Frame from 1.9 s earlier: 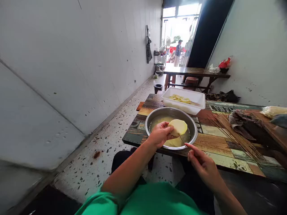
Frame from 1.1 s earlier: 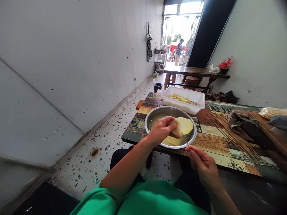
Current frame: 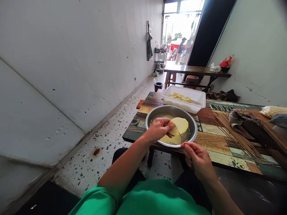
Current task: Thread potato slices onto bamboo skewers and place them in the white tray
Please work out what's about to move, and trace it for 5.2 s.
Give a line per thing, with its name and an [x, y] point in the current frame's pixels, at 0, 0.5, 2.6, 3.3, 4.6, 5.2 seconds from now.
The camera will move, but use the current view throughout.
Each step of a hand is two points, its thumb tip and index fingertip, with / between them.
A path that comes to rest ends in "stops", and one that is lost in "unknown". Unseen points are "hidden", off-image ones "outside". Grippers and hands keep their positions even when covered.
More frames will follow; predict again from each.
bamboo skewer: [181, 137] [182, 137] [208, 109] [193, 121] [193, 124] [192, 125]
large potato slice: [179, 125] [182, 127] [213, 119] [197, 127] [197, 131] [196, 131]
right hand: [184, 144]/[181, 146] [186, 144]/[183, 148] [216, 138]/[211, 140] [205, 144]/[201, 146] [206, 148]/[202, 151] [204, 147]/[200, 150]

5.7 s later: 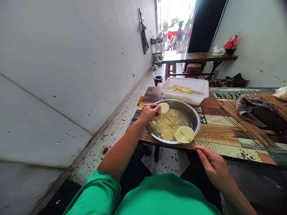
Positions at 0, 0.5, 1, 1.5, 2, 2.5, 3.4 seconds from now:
bamboo skewer: [177, 128] [179, 129] [179, 129] [181, 129] [182, 129] [185, 128] [186, 129]
large potato slice: [184, 134] [186, 135] [186, 136] [188, 135] [188, 138] [195, 138] [195, 139]
small potato slice: [163, 108] [162, 107] [164, 107] [169, 109] [169, 108] [170, 105] [173, 107]
left hand: [161, 107]/[161, 108] [161, 106]/[160, 107] [163, 107]/[161, 109] [167, 109]/[165, 111] [165, 107]/[165, 110] [167, 105]/[165, 105] [171, 107]/[168, 107]
right hand: [198, 151]/[192, 149] [199, 153]/[193, 151] [196, 152]/[192, 155] [195, 153]/[191, 148] [199, 153]/[194, 156] [202, 152]/[195, 150] [198, 151]/[195, 154]

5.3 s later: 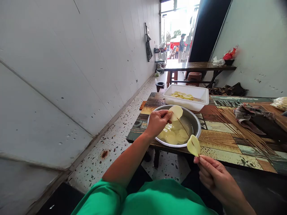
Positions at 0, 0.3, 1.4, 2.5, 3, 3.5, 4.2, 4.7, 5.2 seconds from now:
bamboo skewer: [187, 133] [188, 129] [188, 132] [200, 120] [183, 133] [183, 132] [186, 134] stops
large potato slice: [194, 145] [197, 140] [192, 138] [209, 133] [192, 140] [193, 140] [193, 141] [193, 143] [196, 142]
small potato slice: [175, 112] [176, 111] [183, 122] [201, 120] [182, 131] [183, 131] [184, 131] [184, 131] [186, 132]
left hand: [173, 113]/[174, 116] [174, 112]/[174, 115] [181, 123]/[179, 129] [169, 138]/[171, 133] [168, 111]/[163, 111] [168, 113]/[165, 113] [169, 115]/[166, 116] [170, 114]/[168, 115] [168, 112]/[165, 113]
right hand: [199, 158]/[193, 162] [199, 155]/[194, 154] [197, 149]/[191, 148] [212, 145]/[210, 140] [199, 151]/[194, 147] [200, 152]/[195, 149] [199, 152]/[193, 153] [199, 154]/[193, 154] [199, 153]/[196, 149]

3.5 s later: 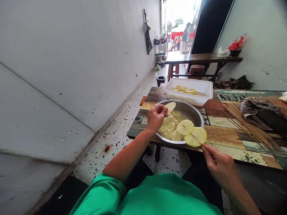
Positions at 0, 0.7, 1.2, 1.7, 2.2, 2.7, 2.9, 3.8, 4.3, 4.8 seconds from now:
large potato slice: [196, 137] [196, 138] [196, 139] [198, 138] [199, 141] [198, 145] [198, 144] stops
small potato slice: [185, 127] [186, 127] [187, 128] [189, 128] [189, 130] [189, 132] [190, 131] stops
oval potato slice: [170, 107] [173, 111] [174, 108] [172, 108] [174, 109] [175, 107] [174, 108] [177, 106] [177, 107] [177, 110]
left hand: [169, 108]/[167, 109] [171, 110]/[168, 112] [172, 109]/[169, 110] [170, 108]/[166, 108] [172, 107]/[168, 108] [171, 108]/[169, 108] [171, 106]/[167, 108] [178, 106]/[170, 108] [178, 108]/[170, 110] [177, 110]/[171, 113]
right hand: [203, 149]/[198, 145] [202, 149]/[196, 149] [203, 151]/[196, 151] [202, 149]/[199, 145] [205, 154]/[201, 153] [205, 156]/[198, 158] [204, 156]/[198, 156] [206, 152]/[201, 154] stops

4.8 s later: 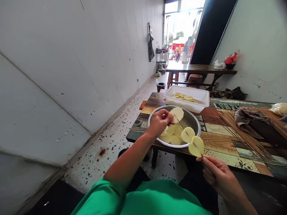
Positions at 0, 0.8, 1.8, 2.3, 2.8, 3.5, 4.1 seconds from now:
bamboo skewer: [187, 133] [186, 131] [182, 131] [183, 129] [181, 131] [183, 129] [184, 127]
large potato slice: [196, 146] [197, 141] [189, 142] [190, 139] [188, 138] stops
small potato slice: [188, 134] [187, 130] [181, 130] [182, 127] [181, 127] [183, 124] [184, 124]
oval potato slice: [176, 115] [175, 114] [174, 115] [173, 114] [171, 114] [176, 109] [177, 108]
left hand: [176, 116]/[171, 118] [175, 115]/[168, 118] [172, 115]/[170, 117] [172, 115]/[170, 115] [181, 124]/[181, 127] [180, 119]/[181, 123] [181, 120]/[176, 130]
right hand: [202, 157]/[195, 159] [200, 155]/[195, 153] [194, 153]/[187, 154] [195, 150]/[190, 147] [190, 149]/[187, 147] [189, 148]/[184, 152] [194, 149]/[189, 151]

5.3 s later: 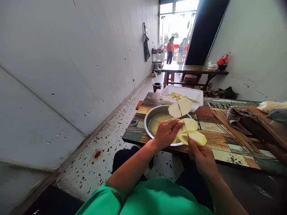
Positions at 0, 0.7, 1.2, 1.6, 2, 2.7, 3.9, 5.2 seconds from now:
bamboo skewer: [185, 125] [182, 124] [182, 125] [178, 127] [176, 122] [185, 99] [185, 99] hidden
large potato slice: [192, 139] [188, 138] [189, 138] [184, 137] [182, 126] [184, 98] [184, 98] hidden
small potato slice: [188, 125] [184, 122] [183, 123] [179, 123] [172, 117] [179, 96] [179, 96] hidden
oval potato slice: [180, 108] [176, 108] [176, 108] [172, 110] [163, 110] [173, 94] [173, 94] hidden
bamboo skewer: hidden hidden hidden hidden hidden hidden [217, 114] [193, 135]
left hand: [184, 123]/[181, 130] [181, 117]/[178, 127] [181, 118]/[180, 126] [177, 118]/[176, 125] [168, 118]/[169, 125] [169, 131]/[171, 133] [172, 134]/[172, 136] [168, 132]/[168, 129]
right hand: [189, 140]/[191, 150] [190, 139]/[192, 149] [189, 140]/[194, 154] [189, 139]/[191, 155] [195, 138]/[189, 139] [197, 95]/[200, 94] [221, 117]/[220, 120] [200, 152]/[194, 150]

